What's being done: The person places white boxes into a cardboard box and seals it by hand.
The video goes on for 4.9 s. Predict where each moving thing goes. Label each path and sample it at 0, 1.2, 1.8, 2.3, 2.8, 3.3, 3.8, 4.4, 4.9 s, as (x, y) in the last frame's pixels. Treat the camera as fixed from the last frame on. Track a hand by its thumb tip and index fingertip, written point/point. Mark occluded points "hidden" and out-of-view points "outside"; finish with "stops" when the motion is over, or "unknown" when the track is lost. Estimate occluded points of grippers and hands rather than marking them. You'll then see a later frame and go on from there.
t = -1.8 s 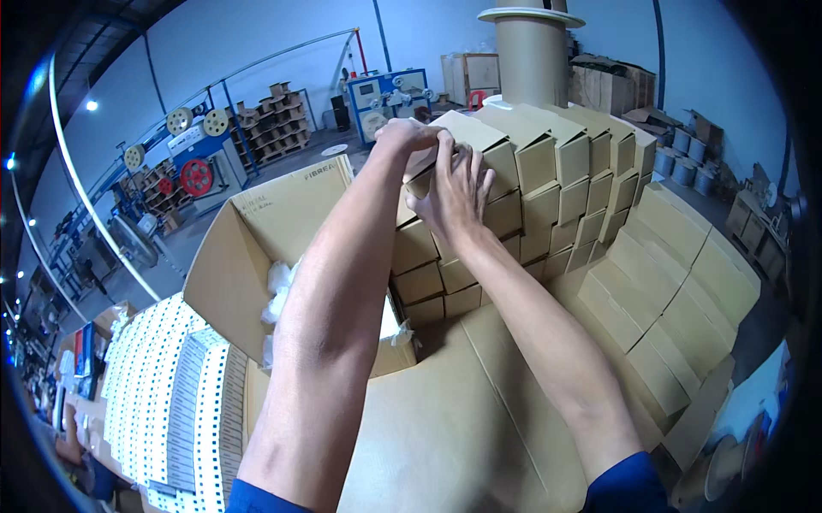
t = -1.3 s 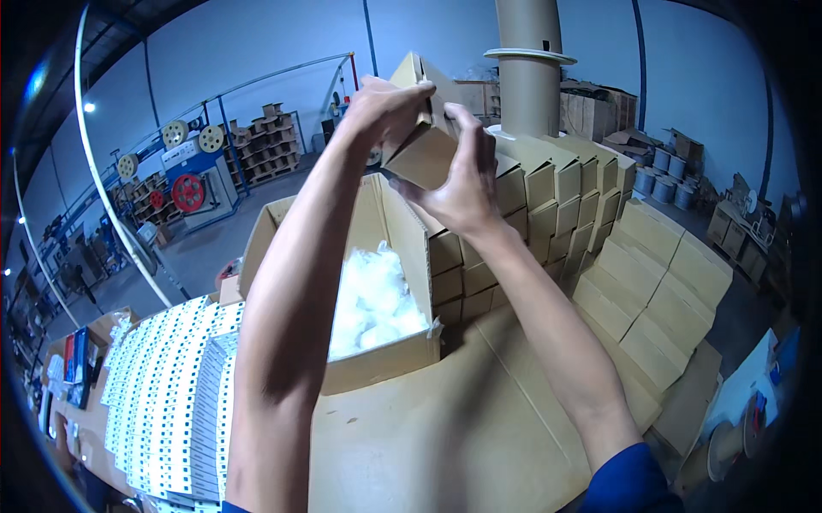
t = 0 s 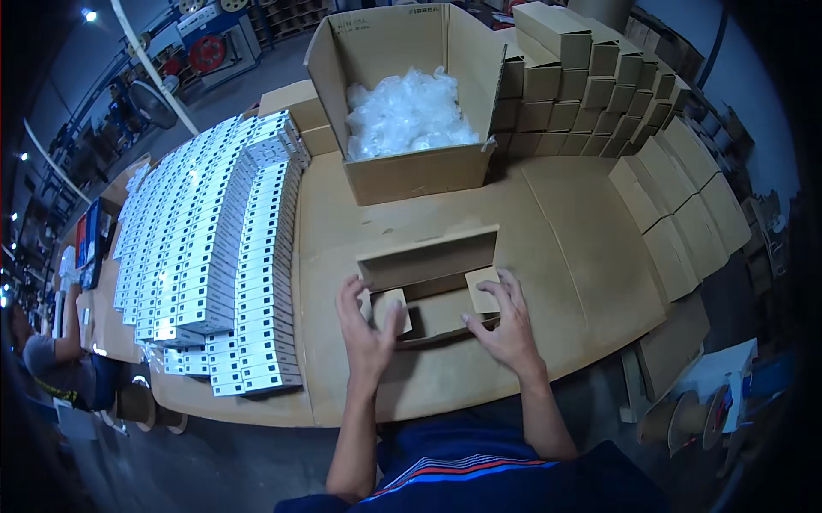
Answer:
small brown cardboard box with lid: (434, 305) (443, 209) (449, 197) stops
small white product box: hidden hidden hidden (275, 140) (268, 145) (378, 159) (409, 105) (450, 30) (475, 80)
clear plastic bag: hidden hidden hidden hidden hidden hidden hidden (415, 69) (436, 126)
left hand: (398, 302)/(365, 279) (379, 215)/(382, 215) (291, 174)/(271, 158) (271, 158)/(266, 137) (257, 164)/(255, 152) (354, 188)/(345, 163) (408, 137)/(400, 123) (396, 139)/(389, 109) (425, 128)/(410, 117)
right hand: (468, 319)/(485, 287) (506, 183)/(505, 179) (368, 172)/(361, 142) (293, 142)/(286, 111) (292, 145)/(283, 110) (388, 154)/(373, 152) (422, 129)/(414, 121) (439, 46)/(442, 46) (472, 93)/(474, 104)

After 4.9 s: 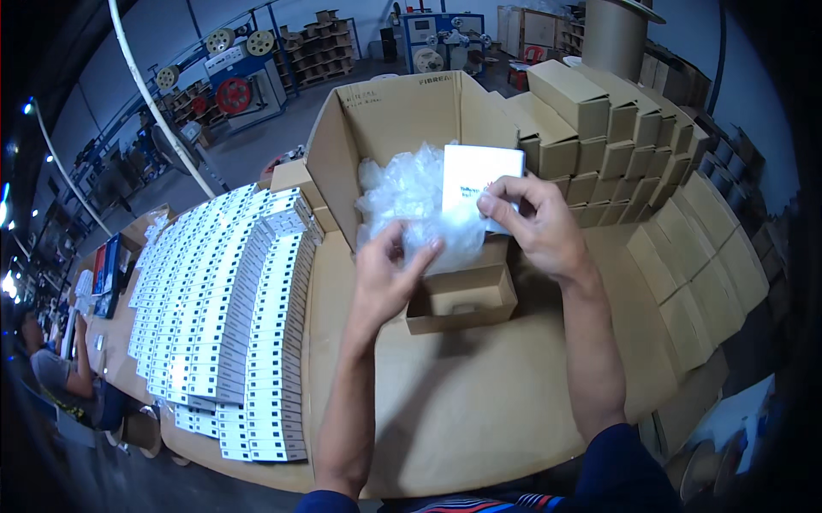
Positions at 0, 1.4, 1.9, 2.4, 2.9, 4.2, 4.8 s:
small white product box: (482, 186) (496, 373) (492, 386) (497, 388) (518, 371) (457, 381) (441, 386)
clear plastic bag: (441, 237) (466, 421) (462, 399) (447, 388) (438, 398) (451, 407) (439, 401)
left hand: (429, 238)/(416, 221) (459, 416)/(456, 407) (452, 391)/(442, 376) (412, 370)/(405, 360) (453, 419)/(436, 393) (453, 425)/(439, 394) (407, 399)/(421, 382)
right hand: (478, 203)/(480, 212) (485, 419)/(485, 401) (479, 410)/(483, 398) (484, 404)/(485, 403) (523, 391)/(511, 376) (468, 372)/(477, 355) (472, 392)/(473, 379)

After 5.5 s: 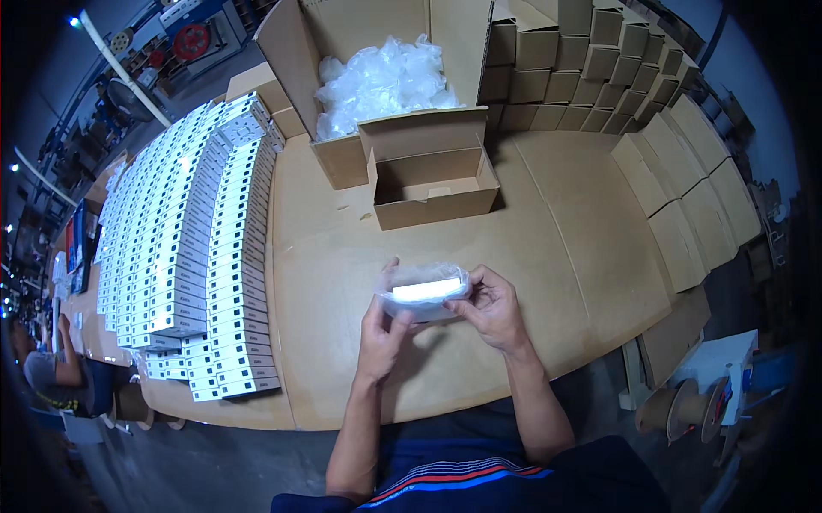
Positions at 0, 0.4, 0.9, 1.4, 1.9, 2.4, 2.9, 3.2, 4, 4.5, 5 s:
small white product box: (425, 296) (430, 305) (430, 302) (433, 305) (428, 296) (440, 173) (481, 158) (484, 165) (482, 171) stops
clear plastic bag: (424, 294) (426, 305) (428, 296) (425, 307) (420, 302) (438, 168) (479, 152) (483, 161) (482, 168) stops
left hand: (398, 298)/(395, 264) (406, 293)/(419, 293) (396, 288)/(412, 289) (392, 295)/(398, 276) (420, 305)/(420, 289) (415, 243)/(378, 198) (427, 242)/(381, 200) (426, 242)/(379, 202) (285, 187)/(242, 156) (253, 134)/(243, 107) (237, 147)/(233, 132)
right hand: (445, 307)/(462, 288) (449, 314)/(441, 293) (449, 330)/(436, 314) (448, 315)/(434, 293) (453, 312)/(439, 290) (459, 198)/(465, 182) (485, 173)/(491, 159) (488, 171)/(497, 159) (426, 148)/(424, 122) (264, 122)/(263, 87) (265, 124)/(261, 88)

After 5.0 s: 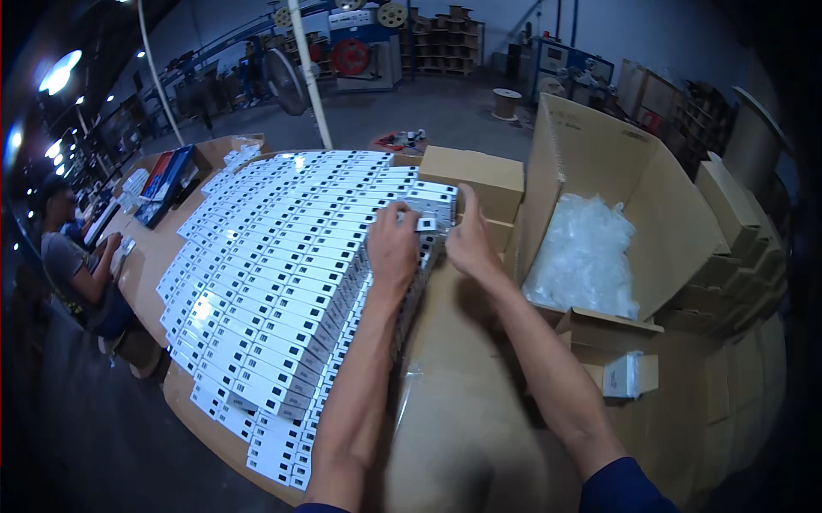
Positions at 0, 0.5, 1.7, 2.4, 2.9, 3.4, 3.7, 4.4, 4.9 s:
small white product box: (424, 218) (439, 276) (632, 211) (641, 416) (587, 463) (609, 479) (604, 469) (594, 477) (591, 487)
clear plastic bag: hidden hidden (591, 235) (589, 406) (554, 471) (554, 486) (550, 479) (554, 493) (540, 480)
left hand: (409, 233)/(412, 215) (427, 305)/(426, 283) (596, 190)/(592, 186) (576, 385)/(576, 386) (524, 468)/(543, 447) (524, 480)/(532, 474) (511, 466)/(512, 458) (556, 475)/(548, 473) (512, 433)/(499, 417)
right hand: (451, 227)/(462, 184) (446, 272)/(435, 252) (608, 233)/(612, 224) (613, 429)/(601, 431) (590, 456)/(571, 450) (581, 499)/(581, 472) (572, 481)/(568, 478) (566, 490)/(571, 484) (567, 496)/(567, 492)

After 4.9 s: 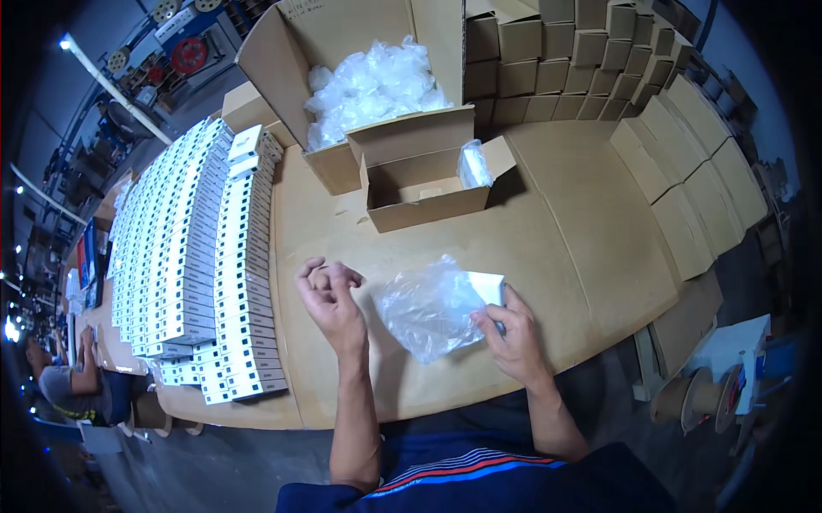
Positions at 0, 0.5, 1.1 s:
small white product box: (478, 296) (519, 260) (422, 279)
clear plastic bag: (429, 309) (438, 316) (433, 327)
left hand: (359, 268)/(344, 259) (430, 329)/(418, 312) (433, 334)/(417, 309)
right hand: (471, 318)/(477, 315) (523, 280)/(516, 263) (459, 292)/(440, 287)

